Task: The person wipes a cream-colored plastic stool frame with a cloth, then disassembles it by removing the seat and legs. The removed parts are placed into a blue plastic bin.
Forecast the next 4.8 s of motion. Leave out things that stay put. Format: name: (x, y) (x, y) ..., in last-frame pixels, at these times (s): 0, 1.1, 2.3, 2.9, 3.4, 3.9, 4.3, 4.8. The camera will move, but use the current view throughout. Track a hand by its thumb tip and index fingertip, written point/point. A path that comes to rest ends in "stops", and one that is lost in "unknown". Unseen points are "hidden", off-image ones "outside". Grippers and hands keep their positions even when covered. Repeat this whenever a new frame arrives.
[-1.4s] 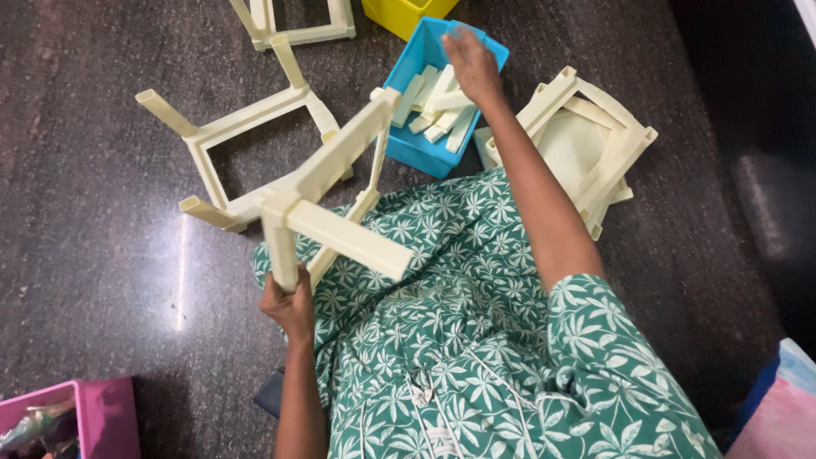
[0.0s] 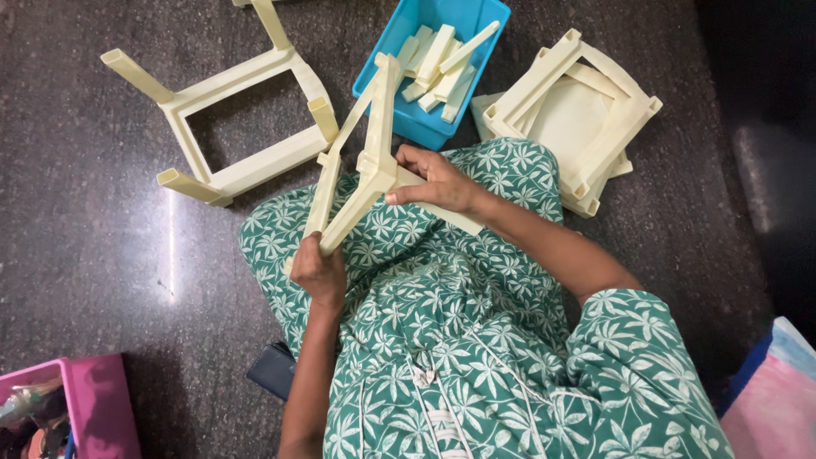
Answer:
cream plastic rectangular frame: (351, 166) (285, 142) (584, 100) (560, 78) stops
cream plastic rectangular frame: (251, 125) (251, 125) (251, 125) (251, 125) (241, 131) (273, 157) (291, 174) (319, 187)
cream plastic leg: (324, 120) (324, 120) (324, 120) (324, 120) (286, 118) (282, 159) (290, 163) (137, 183)
cream plastic leg: (191, 187) (191, 187) (191, 187) (191, 187) (123, 188) (132, 184) (151, 191) (192, 194)
cream plastic leg: (270, 23) hidden hidden hidden hidden (333, 42) (356, 72) (386, 93)
cream plastic leg: (136, 77) (136, 77) (136, 77) hidden hidden (199, 73) (228, 94) (251, 107)
left hand: (335, 237)/(320, 234) (282, 222)/(277, 226) (297, 173)/(293, 168) (335, 139)/(289, 112) (255, 95)/(261, 89) (305, 147)/(279, 139) (304, 147)/(287, 135) (165, 179)/(110, 183)
right hand: (389, 201)/(388, 179) (480, 36)/(486, 32) (642, 147)/(635, 148) (666, 141)/(694, 127) (464, 141)/(466, 126) (332, 184)/(317, 180) (332, 190)/(324, 192) (373, 203)/(364, 202)

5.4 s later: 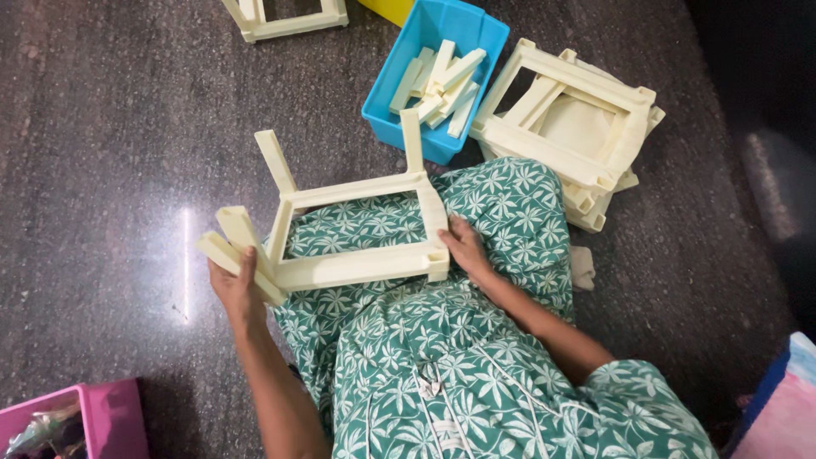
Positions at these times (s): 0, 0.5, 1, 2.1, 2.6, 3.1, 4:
cream plastic rectangular frame: (357, 229) (372, 225) (387, 222) (388, 222) (371, 223) (374, 228) (346, 235)
cream plastic leg: (240, 268) (268, 282) (282, 277) (291, 263) hidden hidden hidden
cream plastic leg: (246, 240) (275, 255) (295, 252) hidden hidden hidden hidden
cream plastic leg: (412, 140) (428, 127) (434, 127) (428, 121) (422, 117) (431, 121) (461, 88)
cream plastic leg: (275, 162) (282, 150) (292, 151) (288, 155) (273, 154) stops
left hand: (252, 249)/(230, 238) (284, 269)/(274, 257) (302, 267)/(289, 253) (310, 248)/(305, 242) (387, 198)/(348, 167) (426, 181)/(403, 150) (303, 164)/(292, 160)
right hand: (441, 233)/(446, 220) (368, 239)/(361, 202) (296, 254)/(301, 242) unknown

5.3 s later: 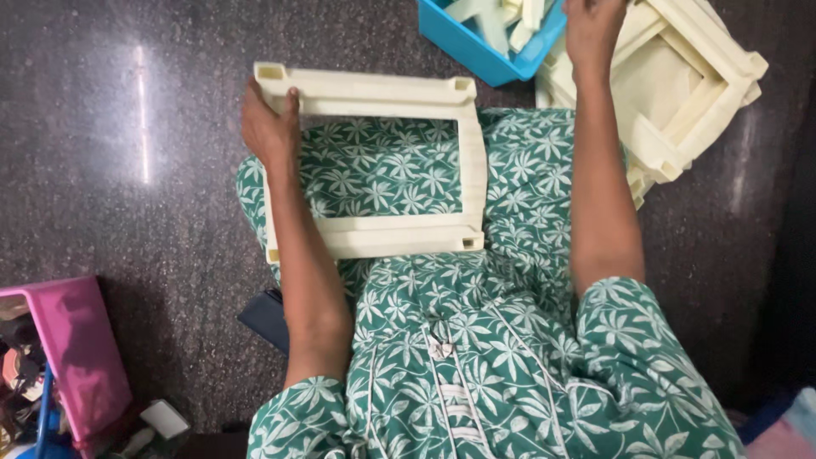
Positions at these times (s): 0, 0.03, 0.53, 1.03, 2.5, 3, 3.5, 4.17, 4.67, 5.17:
cream plastic rectangular frame: (372, 166) (371, 159) (402, 105) (672, 85) (650, 77) stops
cream multi-tier plastic rack: hidden hidden hidden hidden hidden hidden (225, 16) (273, 68) stops
left hand: (295, 90)/(256, 74) (295, 86)/(255, 68) (337, 64)/(285, 15) (345, 97)/(326, 69) (361, 124)/(352, 114) (347, 123)/(343, 115) (279, 114)/(238, 95) outside/(49, 4) outside outside
right hand: outside/(587, 0) outside/(570, 10) (487, 94)/(517, 42) (728, 107)/(720, 105) unknown

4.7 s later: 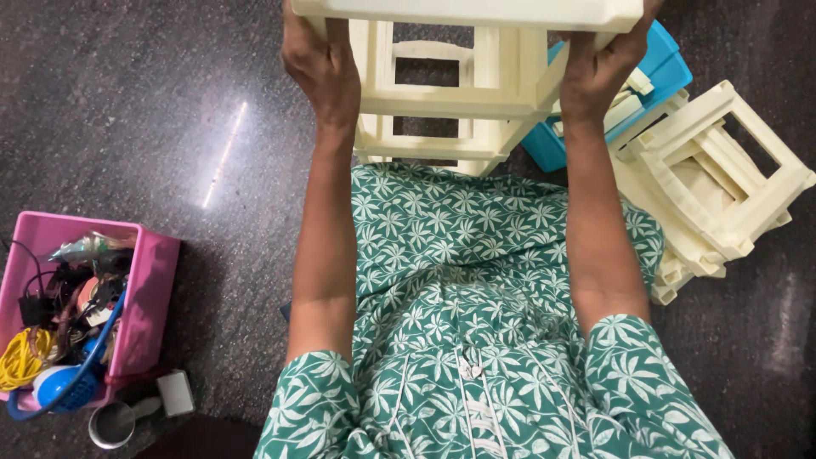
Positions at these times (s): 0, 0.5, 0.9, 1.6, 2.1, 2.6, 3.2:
cream multi-tier plastic rack: (440, 89) (432, 92) (429, 85) (418, 100) (408, 47) (410, 59) (354, 94)
white plastic top panel: (465, 10) (473, 9) outside outside outside outside outside
left hand: (336, 3)/outside outside/(315, 7) (476, 39)/outside outside outside outside outside
right hand: (579, 21)/outside (576, 22)/outside (557, 27)/outside (531, 63)/(534, 38) (459, 65)/(491, 20) outside (463, 29)/(510, 1)

